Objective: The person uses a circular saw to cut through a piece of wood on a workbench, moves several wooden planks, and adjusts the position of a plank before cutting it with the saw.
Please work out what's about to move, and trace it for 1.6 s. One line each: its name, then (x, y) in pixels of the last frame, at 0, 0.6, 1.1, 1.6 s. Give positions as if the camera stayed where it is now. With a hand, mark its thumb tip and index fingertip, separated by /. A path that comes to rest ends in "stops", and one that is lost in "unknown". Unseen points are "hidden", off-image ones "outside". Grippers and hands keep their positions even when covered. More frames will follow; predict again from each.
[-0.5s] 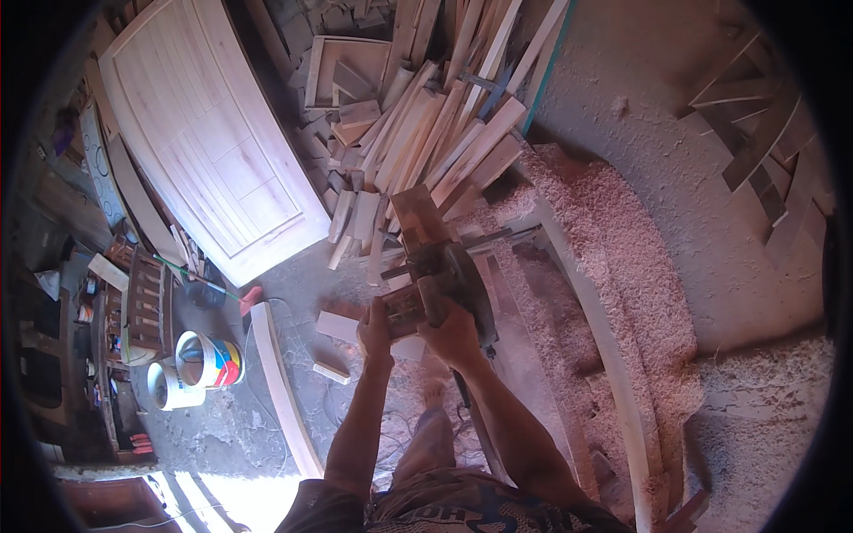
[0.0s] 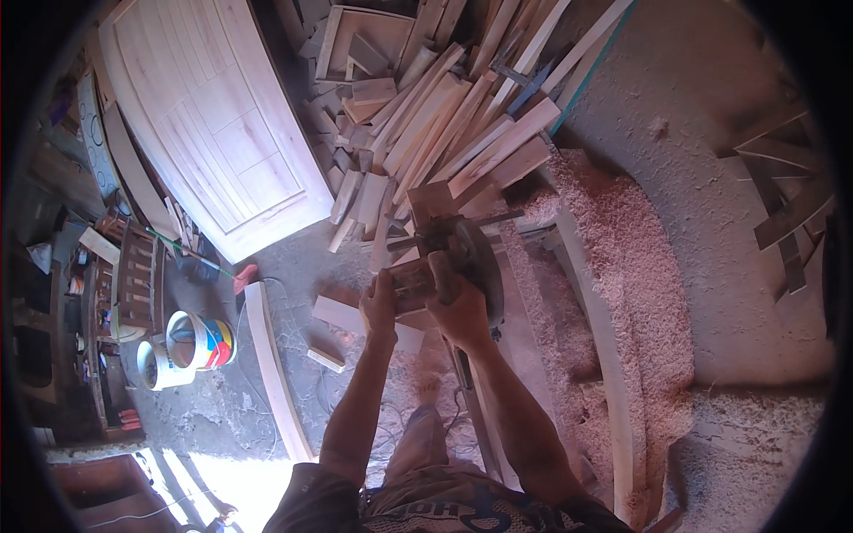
handheld circular saw: (446, 270) (437, 187) (578, 416) outside
wide wooden plank: hidden (480, 337) (480, 337) (494, 388)
left hand: (382, 271)/(393, 278) (368, 198)/(381, 209) (511, 368)/(461, 340) (491, 412)/(477, 375)
right hand: (432, 297)/(441, 282) (436, 219)/(441, 199) (578, 451)/(587, 426) outside

